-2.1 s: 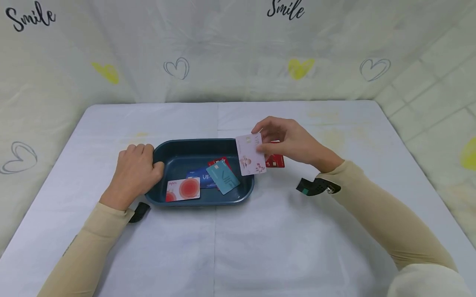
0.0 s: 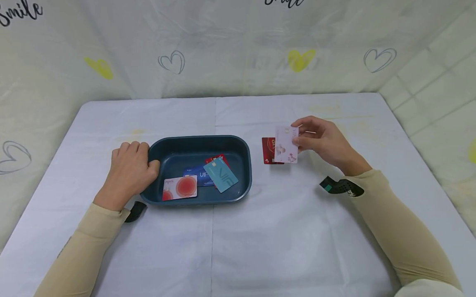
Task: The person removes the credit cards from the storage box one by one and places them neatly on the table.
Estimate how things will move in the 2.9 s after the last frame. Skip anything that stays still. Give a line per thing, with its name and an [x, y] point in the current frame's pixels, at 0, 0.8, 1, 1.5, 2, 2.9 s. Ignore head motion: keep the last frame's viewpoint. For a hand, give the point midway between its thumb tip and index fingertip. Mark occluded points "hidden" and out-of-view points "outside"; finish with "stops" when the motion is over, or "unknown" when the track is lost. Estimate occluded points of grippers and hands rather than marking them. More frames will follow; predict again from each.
pale pink patterned card: [286, 144] [289, 146] [290, 146] [294, 148] stops

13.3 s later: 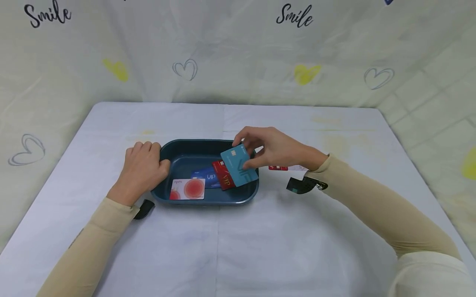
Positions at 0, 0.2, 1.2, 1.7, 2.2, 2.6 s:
teal VIP card: [239, 165] [243, 164] [264, 158] [275, 155] [285, 154] [291, 156]
right hand: [245, 157] [250, 156] [275, 148] [287, 144] [298, 144] [303, 146]

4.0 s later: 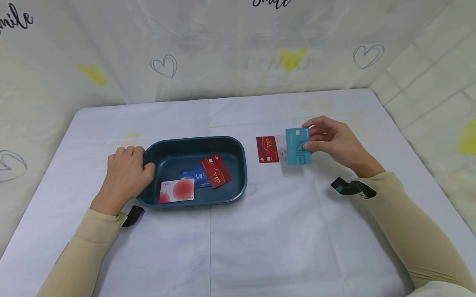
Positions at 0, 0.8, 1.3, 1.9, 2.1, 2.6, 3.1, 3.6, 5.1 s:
teal VIP card: [298, 146] [304, 146] [306, 146] [309, 146] [309, 147] [308, 146] [307, 147] [307, 146] [303, 148]
right hand: [311, 136] [316, 136] [317, 136] [320, 137] [320, 137] [320, 137] [319, 137] [319, 137] [318, 128]

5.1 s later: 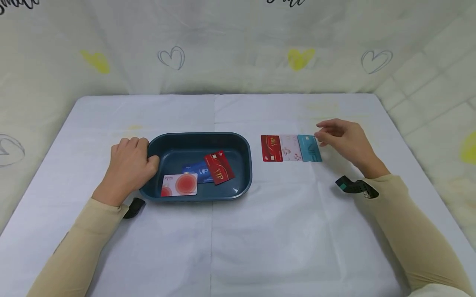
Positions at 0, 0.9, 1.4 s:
right hand: [324, 130] [295, 123] [275, 126]

